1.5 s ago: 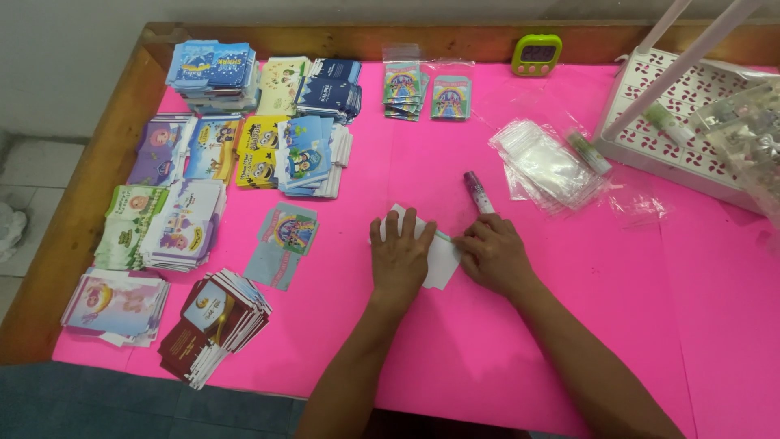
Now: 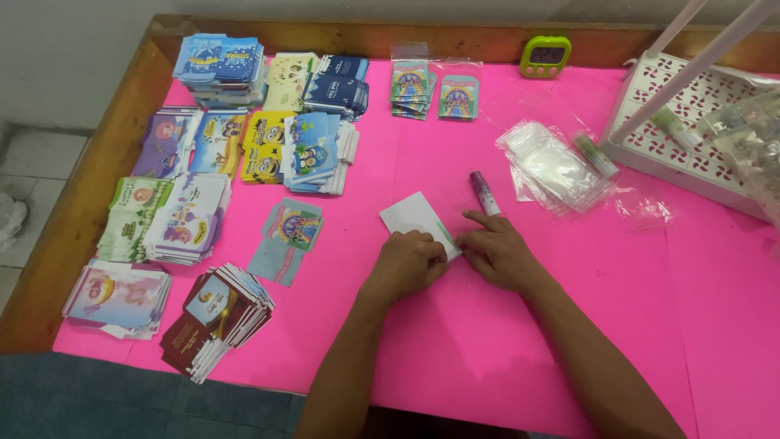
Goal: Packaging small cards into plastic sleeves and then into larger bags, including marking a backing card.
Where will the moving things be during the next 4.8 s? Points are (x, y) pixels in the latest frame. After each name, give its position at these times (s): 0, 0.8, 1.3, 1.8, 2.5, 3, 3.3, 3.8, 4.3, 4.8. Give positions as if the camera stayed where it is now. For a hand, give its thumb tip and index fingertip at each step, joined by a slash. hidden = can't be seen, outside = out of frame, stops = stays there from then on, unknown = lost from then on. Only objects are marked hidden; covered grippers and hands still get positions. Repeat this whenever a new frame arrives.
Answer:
light blue printed paper envelope: (419, 228) (420, 228) (420, 227) (419, 227) (420, 228) (420, 229) (422, 229) (422, 229) (422, 230) (438, 242)
left hand: (444, 263)/(439, 262) (441, 259)/(440, 258) (442, 258)/(440, 257) (440, 260)/(437, 258) (433, 262)/(435, 261) (414, 270)/(418, 256) (413, 275)/(416, 258) (413, 277)/(419, 255) (404, 233)/(393, 201) (423, 260)/(426, 256)
right hand: (462, 249)/(459, 247) (453, 253)/(454, 249) (463, 248)/(453, 233) (458, 249)/(453, 247) (455, 257)/(456, 264) (455, 278)/(451, 271) (455, 286)/(445, 266) (445, 297)/(426, 267) stops

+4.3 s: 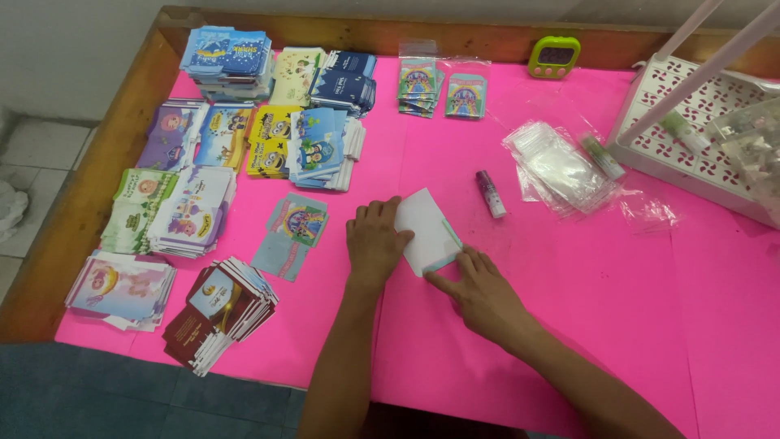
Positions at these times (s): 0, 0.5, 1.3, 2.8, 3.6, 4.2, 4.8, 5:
light blue printed paper envelope: (425, 230) (442, 243) stops
left hand: (408, 233)/(397, 200) (426, 261)/(429, 257) (422, 265)/(428, 268) (417, 265)/(424, 266) (438, 262)/(452, 233) (426, 263)/(438, 233) (429, 262)/(434, 219) (437, 265)/(438, 223)

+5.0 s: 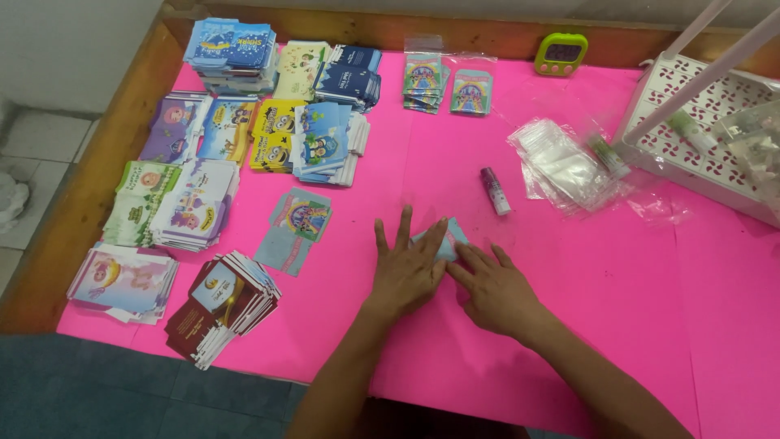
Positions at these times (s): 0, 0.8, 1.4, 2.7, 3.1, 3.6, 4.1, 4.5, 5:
light blue printed paper envelope: (444, 240) (441, 244) (450, 248) (452, 238) (457, 238) (442, 232) (442, 233) (437, 229) (432, 229)
clear plastic sleeve: hidden hidden hidden hidden hidden hidden (567, 176) (565, 177) (481, 234)
left hand: (441, 261)/(443, 219) (425, 242)/(412, 227) (433, 236)/(425, 238) (449, 254)/(449, 263) (452, 255)/(448, 256) (434, 243)/(429, 244) (434, 243)/(430, 245) (427, 241)/(406, 196) (435, 229)/(440, 229)
right hand: (468, 297)/(444, 264) (473, 301)/(444, 260) (470, 240)/(478, 223) (493, 232)/(497, 201) (476, 244)/(499, 199) (533, 199)/(535, 195) (568, 190)/(569, 193) (562, 189)/(562, 185) (466, 248)/(468, 230)

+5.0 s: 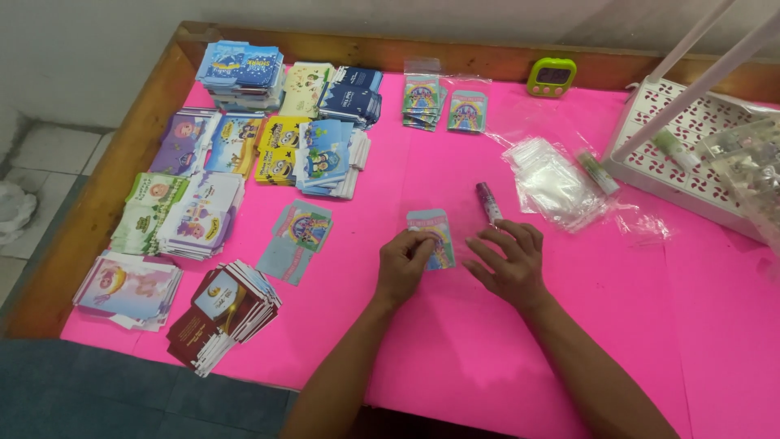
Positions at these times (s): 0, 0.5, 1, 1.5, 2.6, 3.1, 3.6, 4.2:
clear plastic sleeve: (478, 244) (464, 267) (467, 251) (476, 238) (464, 257) (478, 293) (469, 297) (471, 272)
left hand: (434, 240)/(438, 239) (437, 247)/(433, 250) (448, 250)/(443, 242) (453, 256)/(449, 250) (431, 250)/(432, 248) (449, 265)/(434, 267) (445, 263)/(441, 257) (419, 235)/(430, 220)
right hand: (464, 258)/(466, 241) (475, 262)/(466, 253) (489, 233)/(491, 229) (476, 241)/(493, 225) (456, 283)/(469, 260) (463, 269)/(457, 265) (467, 272)/(454, 263) (453, 264)/(444, 252)

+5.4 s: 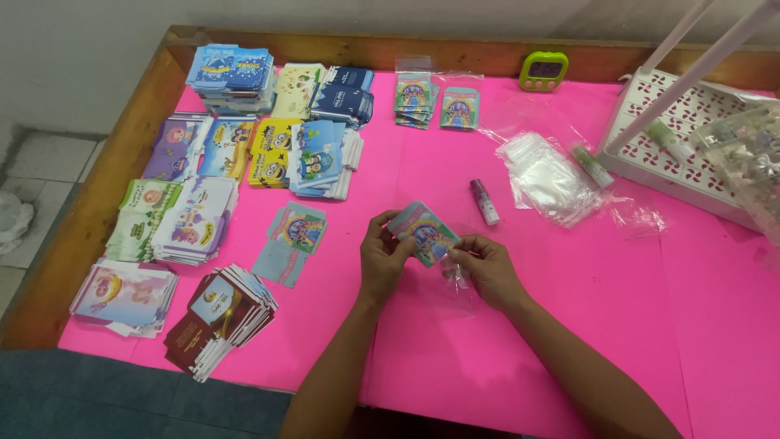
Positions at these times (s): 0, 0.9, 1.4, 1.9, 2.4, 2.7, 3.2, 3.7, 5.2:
light blue printed paper envelope: (423, 233) (435, 248) (438, 243) (444, 259) (452, 273) (454, 270) (446, 262) (451, 272) (440, 260)
clear plastic sleeve: (453, 278) (451, 288) (449, 280) (453, 277) (454, 274) (453, 268) (445, 257) (448, 266) (439, 254)
left hand: (412, 238)/(399, 215) (418, 238)/(418, 220) (415, 239)/(408, 211) (419, 240)/(424, 235) (437, 252)/(433, 249) (440, 257)/(433, 241) (429, 246)/(425, 237) (434, 251)/(432, 245) (423, 242)/(422, 234)
right hand: (442, 256)/(445, 247) (442, 273)/(437, 245) (442, 264)/(439, 248) (442, 260)/(439, 245) (445, 254)/(444, 241) (447, 250)/(446, 235) (444, 271)/(439, 253) (442, 276)/(438, 258) (448, 265)/(442, 249)

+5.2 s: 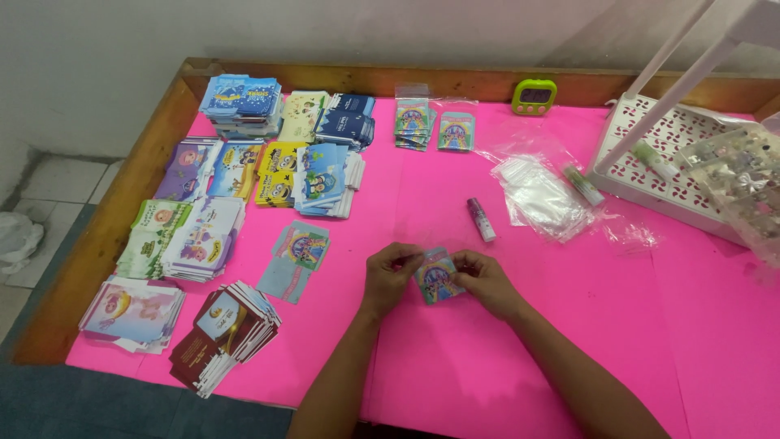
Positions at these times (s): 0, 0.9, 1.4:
light blue printed paper envelope: (439, 276) (437, 207) (457, 147)
clear plastic sleeve: (438, 270) (439, 201) (460, 137)
left hand: (422, 258)/(421, 250) (422, 218)/(423, 215) (444, 162)/(434, 155)
right hand: (447, 280)/(441, 265) (449, 273)/(447, 248) (471, 273)/(458, 267)

